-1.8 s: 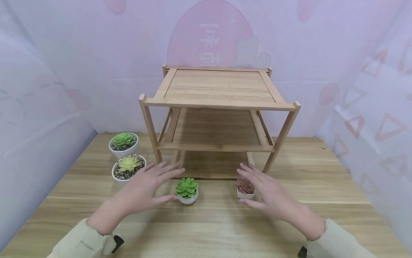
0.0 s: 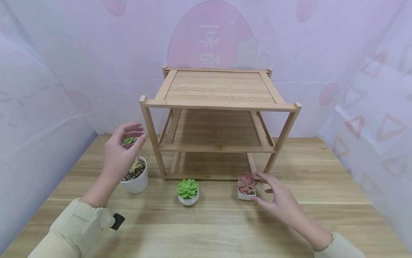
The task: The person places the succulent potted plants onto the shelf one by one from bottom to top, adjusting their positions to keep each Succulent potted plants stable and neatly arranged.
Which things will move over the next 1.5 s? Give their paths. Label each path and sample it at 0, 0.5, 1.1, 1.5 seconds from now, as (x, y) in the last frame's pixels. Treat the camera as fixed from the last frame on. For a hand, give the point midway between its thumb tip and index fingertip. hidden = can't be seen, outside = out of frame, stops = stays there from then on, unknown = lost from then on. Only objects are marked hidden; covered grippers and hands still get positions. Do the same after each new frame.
left hand: (139, 130) (142, 126) (144, 123) (145, 122)

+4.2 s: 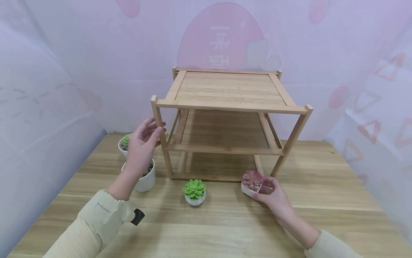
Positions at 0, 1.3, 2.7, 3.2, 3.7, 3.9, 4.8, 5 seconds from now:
red succulent in square white pot: (252, 184) (246, 169) (245, 164) stops
right hand: (251, 187) (244, 172) (243, 164) (244, 164) (244, 164) (246, 164) (247, 169) (246, 171)

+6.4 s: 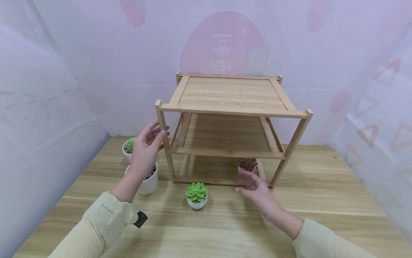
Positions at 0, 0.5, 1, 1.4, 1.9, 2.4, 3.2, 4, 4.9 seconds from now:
right hand: (232, 180) (221, 183) (210, 189) (205, 196) (200, 195) (197, 196) (195, 197) (194, 196) (197, 193)

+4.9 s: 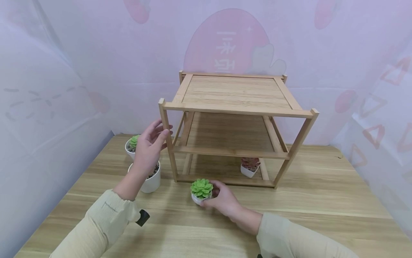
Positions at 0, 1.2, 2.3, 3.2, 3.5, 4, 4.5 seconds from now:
green succulent in small round white pot: (202, 191) (213, 174) (214, 166) stops
right hand: (199, 192) (210, 176) (210, 167) (209, 165) (210, 165) (211, 165) (213, 168)

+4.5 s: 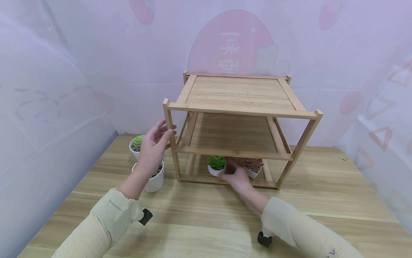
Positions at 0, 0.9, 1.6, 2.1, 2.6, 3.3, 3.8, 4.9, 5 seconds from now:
left hand: (165, 123) (165, 123) (165, 124) (164, 127) (162, 136) (139, 154) (124, 160) (136, 174) (136, 174)
right hand: (216, 168) (218, 172) (223, 174) (234, 169) (258, 162) (310, 138) (313, 122) (304, 122) (304, 123)

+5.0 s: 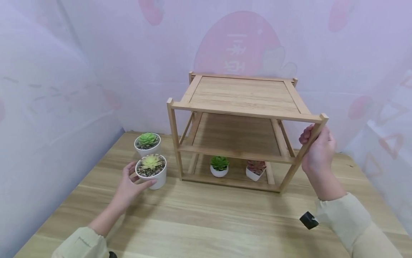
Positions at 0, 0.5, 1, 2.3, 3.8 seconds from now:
yellow succulent in tall white pot: (152, 170) (152, 170) (153, 169) (153, 169) (160, 172)
left hand: (140, 171) (141, 171) (141, 171) (142, 169) (148, 172)

